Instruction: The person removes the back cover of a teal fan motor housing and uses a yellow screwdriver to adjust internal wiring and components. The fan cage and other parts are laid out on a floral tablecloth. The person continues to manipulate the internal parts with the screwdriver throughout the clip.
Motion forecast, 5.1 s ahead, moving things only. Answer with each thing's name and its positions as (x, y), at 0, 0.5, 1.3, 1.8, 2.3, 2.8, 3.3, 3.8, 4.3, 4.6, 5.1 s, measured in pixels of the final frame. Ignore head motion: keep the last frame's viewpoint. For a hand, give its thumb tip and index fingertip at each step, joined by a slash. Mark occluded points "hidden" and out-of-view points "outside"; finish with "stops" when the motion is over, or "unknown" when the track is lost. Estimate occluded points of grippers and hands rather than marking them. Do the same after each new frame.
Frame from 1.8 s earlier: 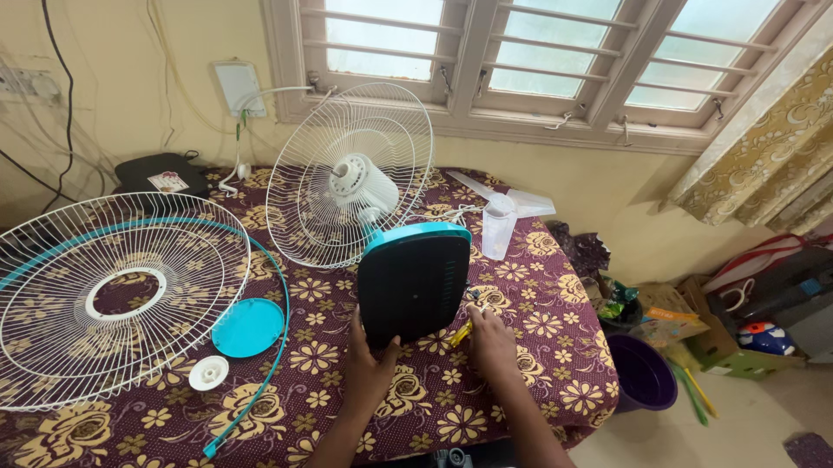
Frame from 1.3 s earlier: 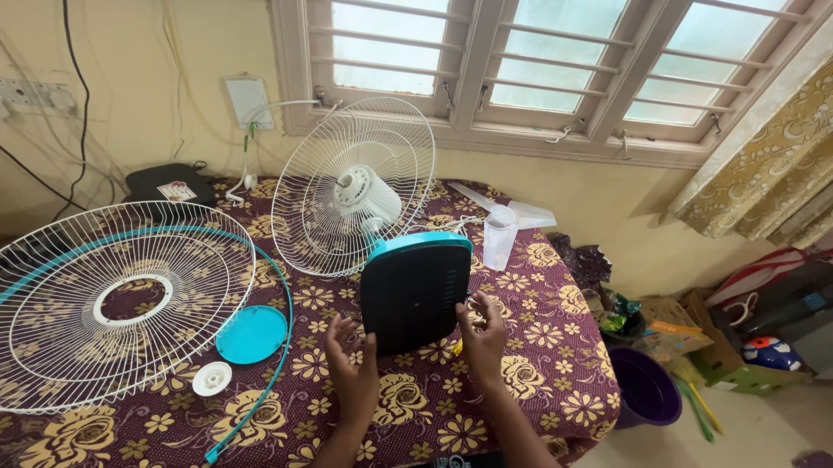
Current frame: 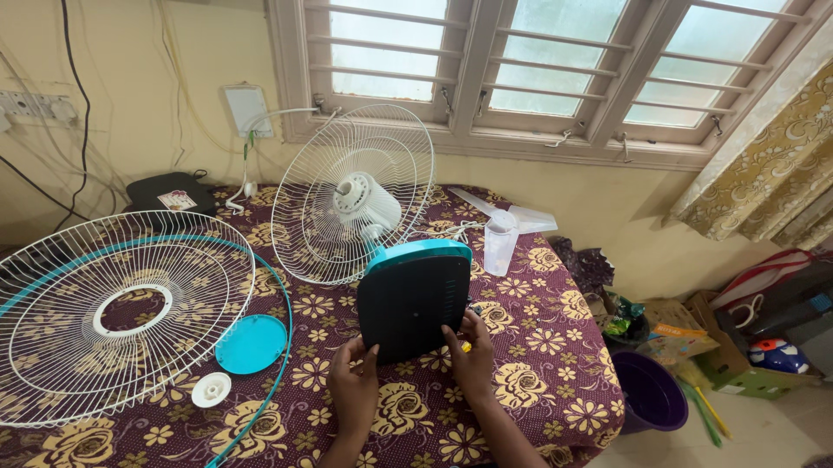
black vented base cover: (414, 306) (414, 305) (426, 320) (426, 326) (435, 340) (451, 362) (461, 377) (472, 389) (476, 395) (469, 400) (468, 404)
left hand: (374, 347)/(367, 343) (375, 347)/(367, 344) (371, 350)/(367, 342) (368, 352)/(364, 340) (371, 356)/(368, 344) (389, 372)/(383, 362) (397, 379)/(396, 371) (422, 405)/(408, 384) (432, 423)/(416, 390) (424, 430)/(416, 391) (411, 419)/(411, 386)
right hand: (444, 329)/(460, 311) (445, 328)/(459, 311) (465, 325)/(460, 336) (476, 328)/(462, 328) (503, 342)/(471, 368) (535, 361)/(487, 363) (539, 360)/(496, 373) (559, 374)/(490, 359) (550, 360)/(493, 354) (528, 374)/(493, 357) (532, 384)/(505, 368)

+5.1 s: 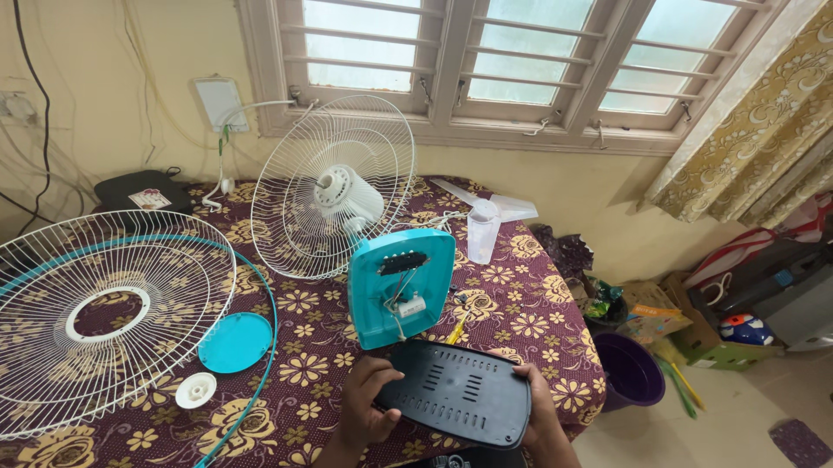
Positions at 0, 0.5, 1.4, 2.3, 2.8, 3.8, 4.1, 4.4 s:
black vented base cover: (454, 391) (466, 388) (513, 347) (526, 258) (543, 250) (531, 258) stops
left hand: (398, 408)/(397, 376) (394, 383)/(396, 361) (456, 351)/(433, 316) (491, 340)/(475, 293) (487, 337)/(466, 290) stops
right hand: (516, 369)/(489, 355) (529, 370)/(499, 354) (576, 374)/(559, 362) (534, 287)/(559, 279) (541, 270)/(572, 261) (526, 282)/(544, 274) (522, 286)/(542, 283) (524, 284)/(546, 283)

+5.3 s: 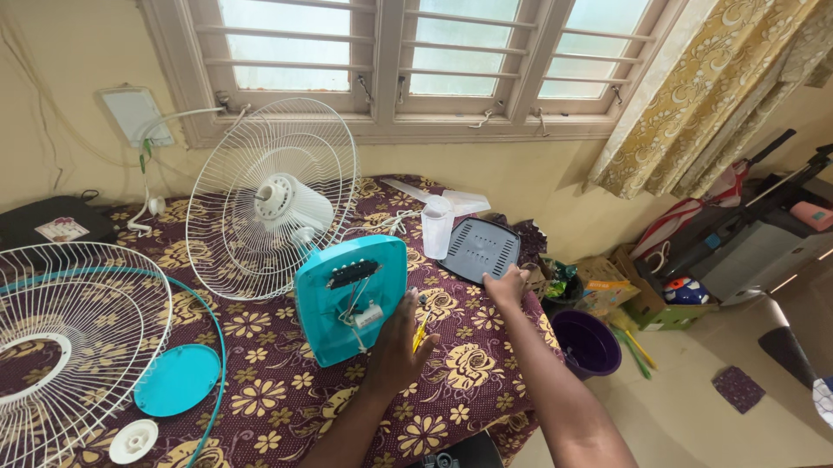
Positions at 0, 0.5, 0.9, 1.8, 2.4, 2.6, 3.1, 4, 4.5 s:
teal and white table fan: (318, 254) (318, 254) (318, 254) (304, 258) (296, 257) (294, 258) (290, 259) stops
left hand: (437, 336)/(413, 294) (429, 347)/(402, 308) (325, 351)/(268, 329) (290, 362)/(290, 355) (265, 369)/(264, 350) (261, 368)/(261, 350) (257, 365)/(256, 357) stops
right hand: (484, 276)/(506, 271) (451, 257)/(471, 244) (387, 287)/(386, 285) (377, 309)/(375, 304) (359, 328)/(354, 322) (356, 332)/(352, 324) (354, 337)/(348, 331) (342, 247)/(322, 205) (331, 248)/(319, 225)

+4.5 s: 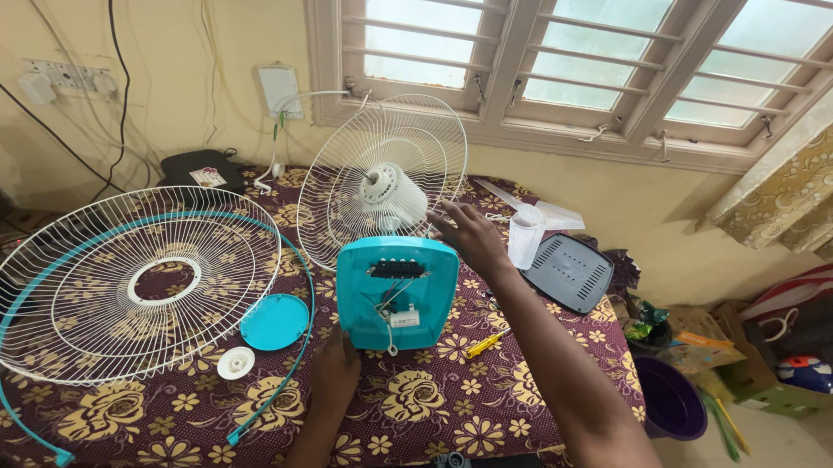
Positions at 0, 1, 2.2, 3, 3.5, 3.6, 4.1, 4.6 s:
teal and white table fan: (389, 242) (402, 246) (408, 232) (409, 232) (412, 234) (412, 234) (423, 239) (424, 239)
left hand: (348, 334)/(350, 325) (347, 335)/(348, 324) (356, 316)/(357, 315) (362, 319)/(360, 320) (365, 321)/(350, 298) (367, 320)/(345, 297) (377, 333)/(378, 310) (379, 325)/(359, 295)
right hand: (434, 238)/(428, 214) (451, 254)/(438, 236) (454, 239)/(441, 219) (464, 254)/(459, 227) (473, 322)/(481, 302) (472, 330)/(478, 311) (461, 342)/(465, 335) (459, 349)/(465, 338)

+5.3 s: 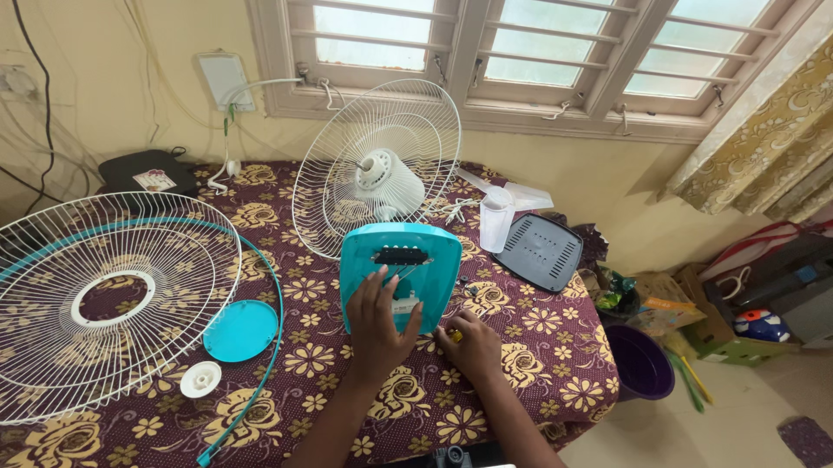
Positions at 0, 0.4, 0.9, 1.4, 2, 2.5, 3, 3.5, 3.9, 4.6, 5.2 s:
yellow screwdriver: (457, 335) (457, 327) (468, 317) (440, 321) (428, 326) (426, 322) (424, 324) (423, 324) (418, 323) (421, 328) (421, 330)
left hand: (418, 307)/(393, 282) (422, 317)/(397, 290) (422, 320)/(407, 306) (417, 319)/(403, 306) (416, 320)/(404, 297) stops
right hand: (436, 331)/(448, 334) (440, 327)/(448, 320) (460, 318)/(468, 312) (450, 335)/(454, 332) (428, 339)/(437, 336) (426, 340)/(435, 339) (426, 339)/(433, 338) (425, 339)/(432, 338) (416, 340)/(422, 334) stops

